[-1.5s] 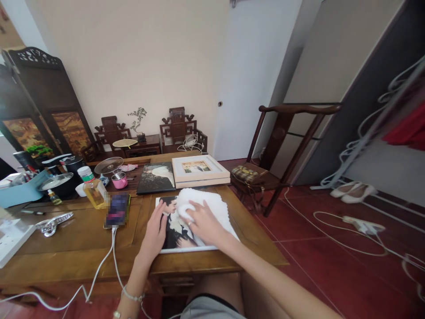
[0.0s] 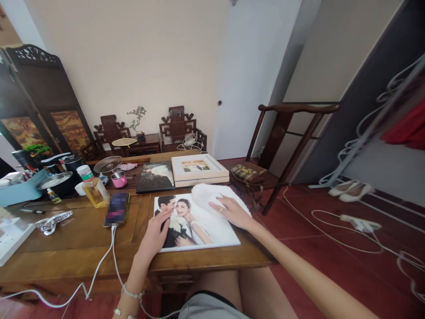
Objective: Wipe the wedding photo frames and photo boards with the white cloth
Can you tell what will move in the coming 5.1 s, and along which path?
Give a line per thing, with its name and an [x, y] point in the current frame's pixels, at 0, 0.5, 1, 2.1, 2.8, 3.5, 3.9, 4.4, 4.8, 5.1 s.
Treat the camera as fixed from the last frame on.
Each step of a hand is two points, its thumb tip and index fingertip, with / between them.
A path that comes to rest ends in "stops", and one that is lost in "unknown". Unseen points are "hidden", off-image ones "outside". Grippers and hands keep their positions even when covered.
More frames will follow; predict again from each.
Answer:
white fluffy cloth: [218, 201] [217, 223] [211, 202] [216, 214] [205, 195] [202, 213] [195, 200] [204, 224] [188, 195] [202, 230]
right hand: [210, 204]/[213, 212] [214, 236]/[217, 242] [204, 207]/[211, 216] [207, 226]/[211, 233] [195, 194]/[202, 203] [194, 222]/[199, 228] [183, 204]/[192, 214] [194, 237]/[198, 242] [175, 203]/[180, 208] [190, 250]/[190, 253]

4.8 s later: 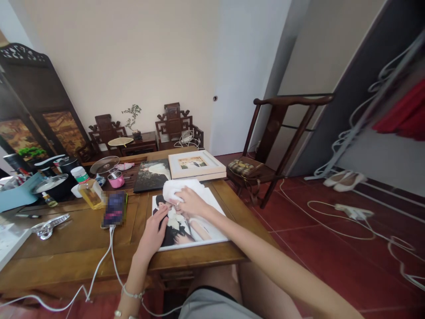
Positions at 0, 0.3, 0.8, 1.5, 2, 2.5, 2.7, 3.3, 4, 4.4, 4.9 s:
white fluffy cloth: [186, 192] [200, 227] [209, 205] [208, 214] [167, 196] [214, 200] [223, 222] [205, 192] [216, 218] [203, 192] [215, 227]
right hand: [173, 201]/[178, 206] [189, 248]/[189, 251] [193, 210]/[197, 219] [197, 220]/[202, 229] [159, 197]/[164, 205] [207, 199]/[214, 209] [218, 235]/[229, 245] [200, 188]/[204, 197] [209, 222]/[215, 230] [193, 191]/[201, 199] [209, 243]/[212, 246]

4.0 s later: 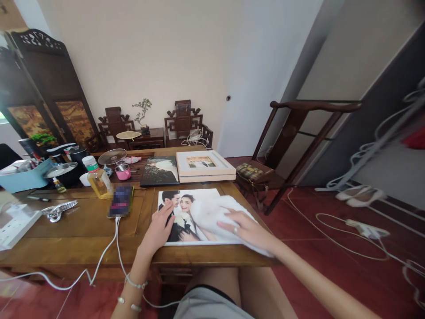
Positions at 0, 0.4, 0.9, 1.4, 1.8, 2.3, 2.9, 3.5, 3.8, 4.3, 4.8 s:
white fluffy cloth: [224, 219] [212, 191] [222, 228] [209, 195] [216, 234] [200, 191] [205, 221] [201, 205] [218, 235] [196, 210] [214, 221]
left hand: [174, 216]/[179, 204] [175, 216]/[178, 203] [175, 216]/[178, 204] [174, 216]/[177, 204] [174, 216]/[178, 204] [174, 216]/[178, 204] [174, 216]/[178, 204] [174, 216]/[178, 203] [173, 216]/[178, 205] [170, 208]/[174, 198] [175, 214]/[179, 204]
right hand: [217, 223]/[221, 231] [202, 190]/[209, 199] [215, 243]/[218, 247] [196, 196]/[205, 206] [209, 254]/[215, 261] [188, 192]/[195, 202] [198, 237]/[206, 245] [190, 217]/[194, 225] [214, 257]/[221, 264] [182, 226]/[183, 230] [208, 235]/[211, 242]

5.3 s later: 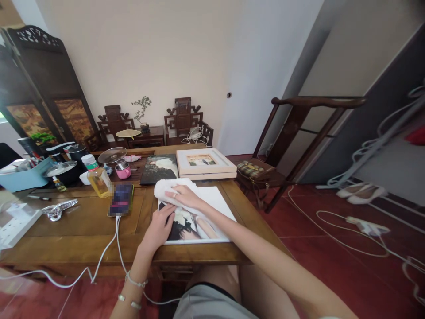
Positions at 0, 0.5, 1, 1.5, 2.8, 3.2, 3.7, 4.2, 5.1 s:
white fluffy cloth: [175, 191] [216, 192] [234, 231] [217, 190] [221, 208] [219, 215] [213, 203] [212, 220] [207, 225]
right hand: [167, 191]/[171, 200] [208, 187]/[210, 196] [229, 249]/[235, 256] [208, 186]/[214, 196] [210, 220]/[221, 230] [211, 223]/[215, 230] [199, 206]/[212, 214] [203, 232]/[212, 240] [199, 243]/[206, 250]

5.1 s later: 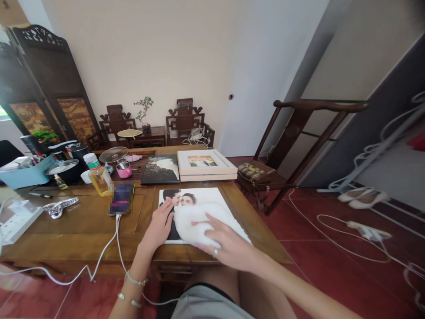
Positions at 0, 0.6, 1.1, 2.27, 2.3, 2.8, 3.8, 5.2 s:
white fluffy cloth: [207, 225] [197, 200] [217, 227] [202, 197] [198, 196] [195, 192] [228, 221] [217, 196]
right hand: [199, 243]/[206, 251] [185, 210]/[189, 215] [209, 243]/[215, 252] [188, 198]/[194, 208] [185, 196]/[190, 206] [186, 190]/[192, 200] [221, 236]/[231, 246] [207, 198]/[218, 208]

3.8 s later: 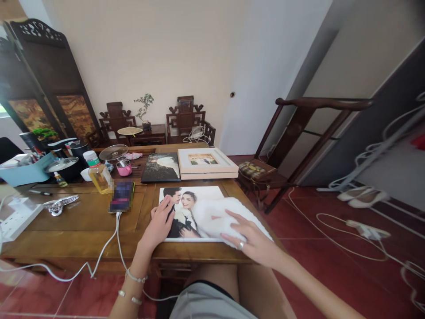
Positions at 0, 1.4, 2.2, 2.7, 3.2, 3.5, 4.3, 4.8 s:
white fluffy cloth: [228, 220] [218, 194] [213, 191] [226, 230] [201, 188] [203, 215] [195, 220] [226, 205]
right hand: [222, 235]/[231, 244] [207, 197]/[219, 207] [205, 191]/[214, 200] [219, 255]/[232, 265] [188, 190]/[197, 199] [193, 232]/[199, 240] [182, 240]/[184, 247] [218, 201]/[226, 213]

